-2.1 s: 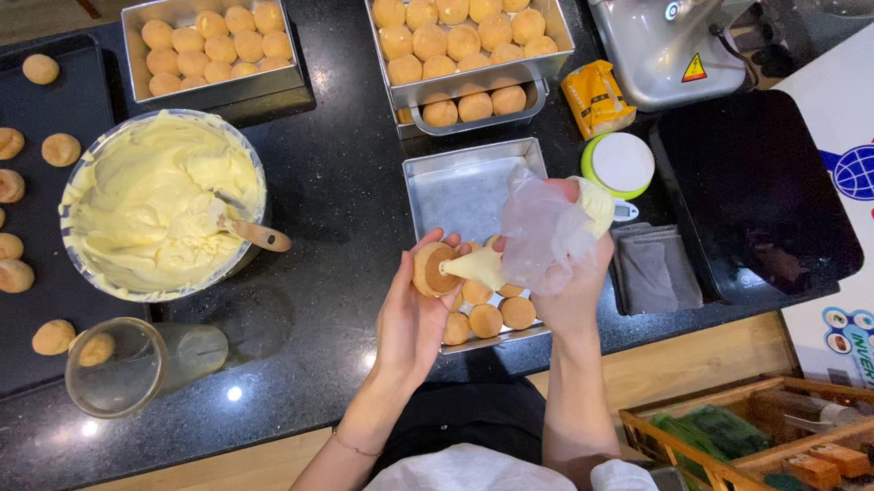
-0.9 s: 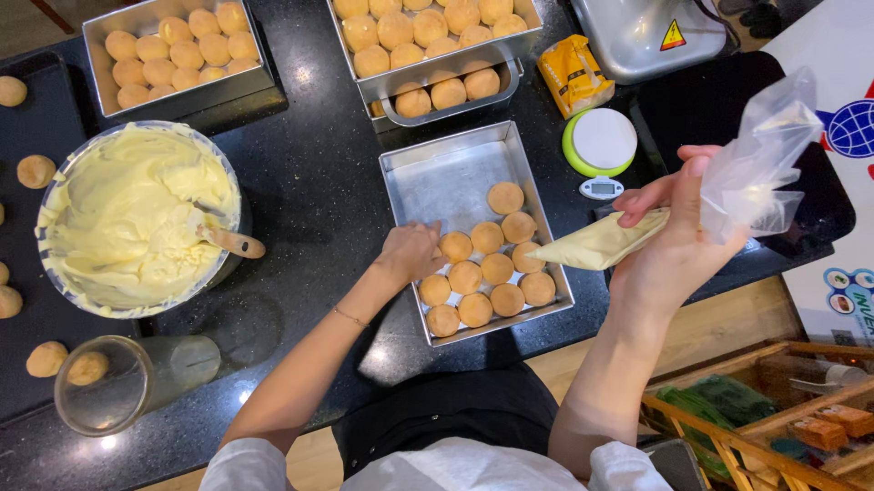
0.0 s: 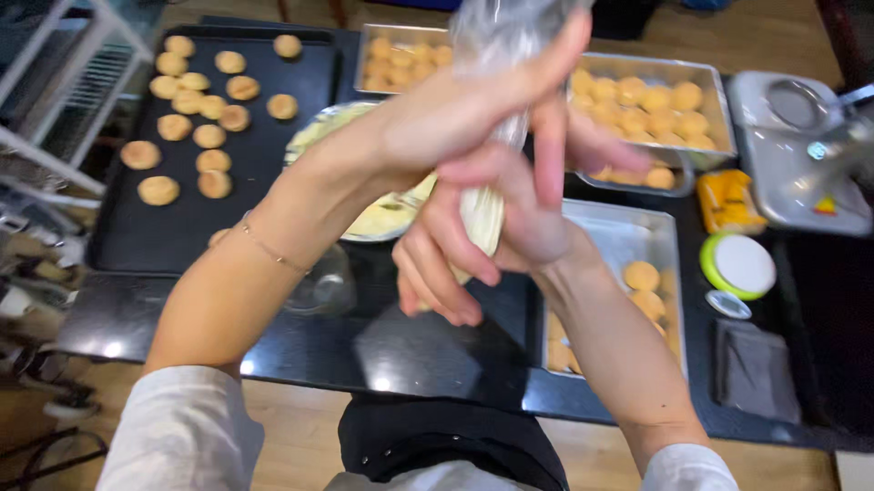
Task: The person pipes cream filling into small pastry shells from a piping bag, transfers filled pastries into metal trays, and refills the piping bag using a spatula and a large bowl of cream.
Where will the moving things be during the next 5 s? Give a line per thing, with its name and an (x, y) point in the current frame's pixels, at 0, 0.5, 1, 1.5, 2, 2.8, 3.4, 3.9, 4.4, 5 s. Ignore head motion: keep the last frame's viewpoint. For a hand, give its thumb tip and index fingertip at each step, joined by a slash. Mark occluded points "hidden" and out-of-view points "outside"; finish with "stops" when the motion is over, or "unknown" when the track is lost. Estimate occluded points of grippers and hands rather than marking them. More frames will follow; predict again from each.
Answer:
clear plastic piping bag: (485, 177) (290, 139) (366, 137) (405, 174) (440, 195) (613, 345) (873, 428) outside outside (854, 358)
round golden pastry shell: (214, 183) (214, 183) (214, 183) (214, 183) (246, 156) (478, 262) (679, 321) (715, 309) (702, 305) (695, 302)
left hand: (549, 35)/(519, 187) outside (295, 16)/(325, 38) (294, 190)/(290, 168) (271, 190)/(256, 161) (466, 258)/(494, 253) (657, 311)/(682, 298) (692, 307)/(703, 278) (704, 313)/(686, 278) (671, 292)/(682, 272)
right hand: (466, 164)/(483, 270) (244, 110)/(198, 179) (367, 84)/(346, 51) (436, 135)/(411, 164) (472, 162)/(440, 188) (691, 370)/(586, 324) outside/(791, 386) outside/(837, 354) outside/(867, 281) (860, 329)/(774, 313)

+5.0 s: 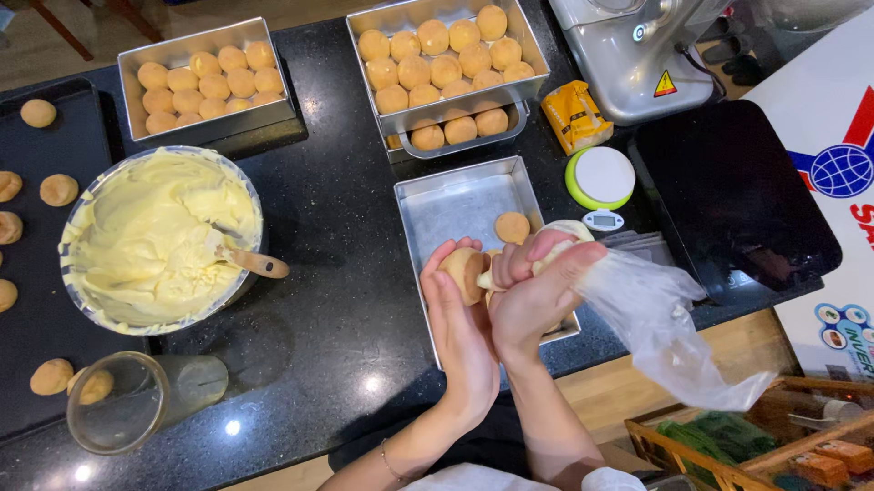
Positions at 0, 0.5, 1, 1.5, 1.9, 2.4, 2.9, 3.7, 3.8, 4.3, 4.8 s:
clear plastic piping bag: (608, 280) (638, 252) (577, 251) (722, 238) (740, 267) outside outside outside (6, 408) (167, 351) (135, 400)
round golden pastry shell: (464, 274) (487, 265) (466, 242) (465, 223) (473, 224) stops
left hand: (433, 277)/(454, 243) (506, 278)/(481, 233) (434, 225)/(466, 213) (480, 220)/(467, 204) (483, 226)/(475, 207) outside (106, 372)/(105, 355) (1, 415)/(53, 400) (29, 424)/(56, 406) (140, 325)/(162, 323) (133, 352)/(162, 348)
right hand: (602, 249)/(539, 256) (646, 222)/(587, 228) (537, 202)/(524, 207) (718, 208)/(698, 206) (703, 223)/(713, 206) (143, 386)/(145, 383) (82, 395)/(90, 329) (203, 340)/(205, 336) (221, 350)/(218, 343) (300, 314)/(296, 331) (285, 315)/(309, 303)

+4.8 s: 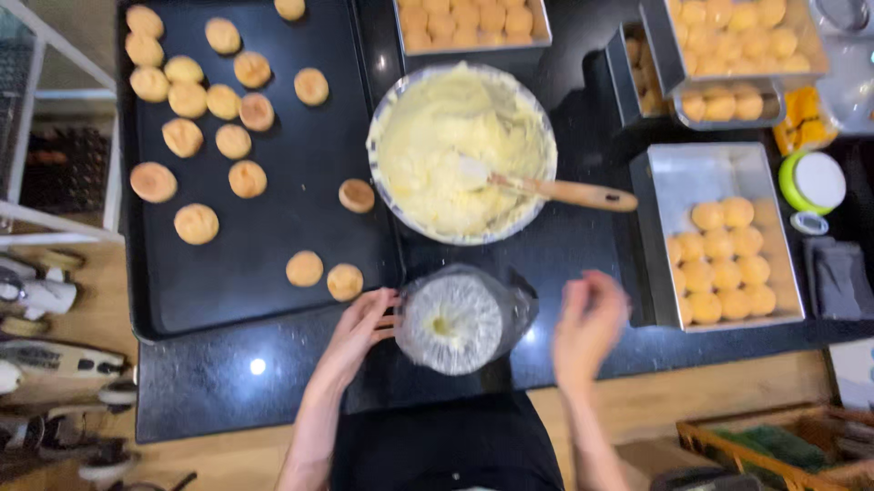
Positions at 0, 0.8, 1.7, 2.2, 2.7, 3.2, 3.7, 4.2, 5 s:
steel mixing bowl of cream: (462, 153) (451, 182) (410, 290) (362, 346) (377, 320) (425, 294) (395, 298) (386, 255) (386, 192)
wooden-handled spatula: (549, 190) (545, 178) (638, 86) (555, 288) (590, 319) (579, 284) (591, 287) (562, 303) (556, 385)
left hand: (383, 289)/(395, 289) (419, 84)/(436, 118) (293, 264)/(277, 282) (265, 370)/(254, 361) (294, 349)/(285, 340) (327, 367)/(303, 345) (279, 373)/(265, 352) (287, 347)/(267, 336) (258, 231)/(274, 242)
right hand: (568, 279)/(582, 272) (581, 204)/(609, 214) (745, 121)/(798, 66) (619, 275)/(652, 260) (705, 310)/(731, 278) (643, 263)/(667, 239) (692, 288)/(718, 257) (639, 316)/(657, 297) (657, 397)/(665, 355)

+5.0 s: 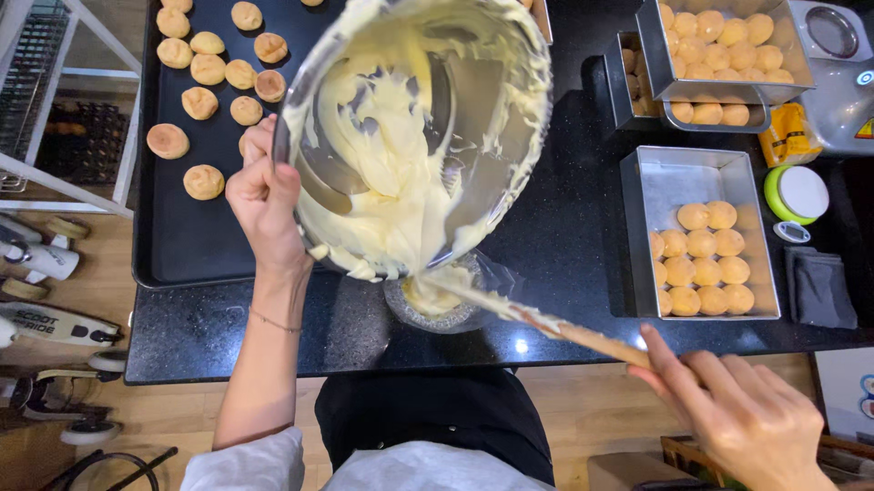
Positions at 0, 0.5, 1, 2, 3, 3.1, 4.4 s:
clear plastic piping bag: (444, 296) (444, 296) (444, 296) (443, 271) (419, 203) (434, 189) (520, 50)
steel mixing bowl of cream: (414, 132) (468, 112) (487, 149) stops
wooden-handled spatula: (553, 325) (602, 183) (541, 142) (568, 173) stops
left hand: (292, 165)/(300, 185) (360, 83)/(395, 81) (353, 120)/(380, 140) (386, 259)/(406, 247) (249, 152)/(273, 100) (313, 197)/(336, 94) outside
right hand: (645, 366)/(655, 323) (682, 239)/(702, 237) (582, 165)/(591, 149) (531, 246)/(493, 235) (604, 129)/(539, 130) (628, 58)/(540, 62) outside/(510, 11)

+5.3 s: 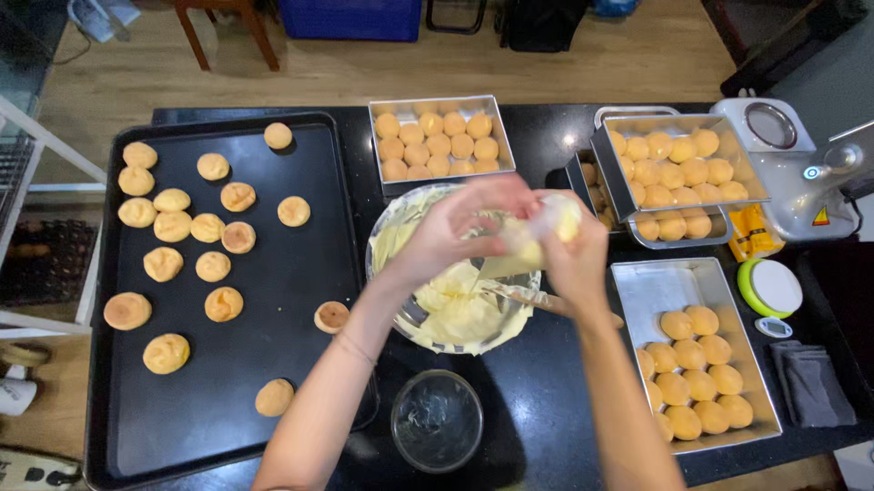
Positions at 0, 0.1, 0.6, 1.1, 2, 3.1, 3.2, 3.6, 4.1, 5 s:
clear plastic piping bag: (533, 235) (530, 239) (533, 191) (581, 205) (659, 275) (563, 369) (568, 369) (563, 399) (592, 423) outside
round golden pastry shell: (277, 135) (277, 135) (277, 135) (277, 135) (277, 135) (277, 135) (277, 135) (325, 204) (333, 268) (653, 456)
round golden pastry shell: (294, 211) (294, 211) (294, 211) (294, 211) (294, 211) (294, 211) (294, 211) (321, 221) (310, 236) (289, 266)
left hand: (513, 237)/(520, 178) (509, 271)/(525, 188) (535, 235)/(504, 162) (279, 459)/(280, 442) (172, 351)/(181, 339) (261, 229)/(262, 221) (267, 166)/(264, 154) (324, 215)/(326, 192) (335, 272)/(339, 244) (637, 469)/(649, 434)
right hand: (526, 207)/(524, 196) (529, 217)/(524, 202) (550, 148)/(534, 164) (621, 166)/(592, 172) (671, 242)/(649, 240) (609, 351)/(589, 339) (612, 361)/(591, 347) (615, 376)/(587, 357) (655, 410)/(629, 388) outside

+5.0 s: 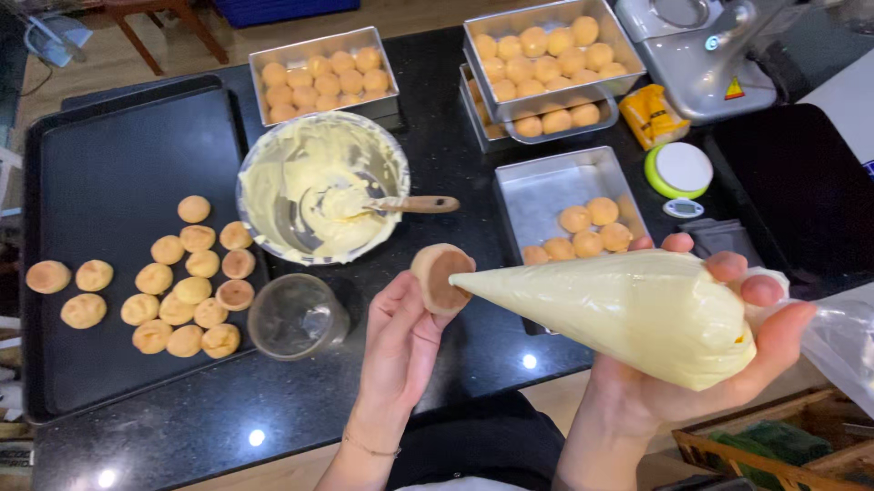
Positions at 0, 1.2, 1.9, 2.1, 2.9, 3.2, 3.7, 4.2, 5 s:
clear plastic piping bag: (642, 311) (672, 297) (623, 234) (710, 265) (818, 329) (748, 272) (693, 249) (644, 278) (623, 271)
round golden pastry shell: (442, 278) (501, 274) (482, 219) (519, 189) (603, 177) stops
left hand: (412, 283)/(440, 261) (483, 283)/(496, 255) (476, 227)/(478, 205) (512, 188)/(523, 182) (510, 151)/(511, 137) (367, 149)/(338, 130) (135, 151)/(245, 108) (207, 163)/(244, 156) (177, 177)/(251, 173)
right hand: (793, 326)/(723, 320) (814, 283)/(743, 312) (721, 216)/(690, 218) (802, 259)/(785, 256) outside (836, 275)/(818, 266) (764, 234)/(748, 227) (716, 268)/(702, 259) (691, 266)/(677, 259)

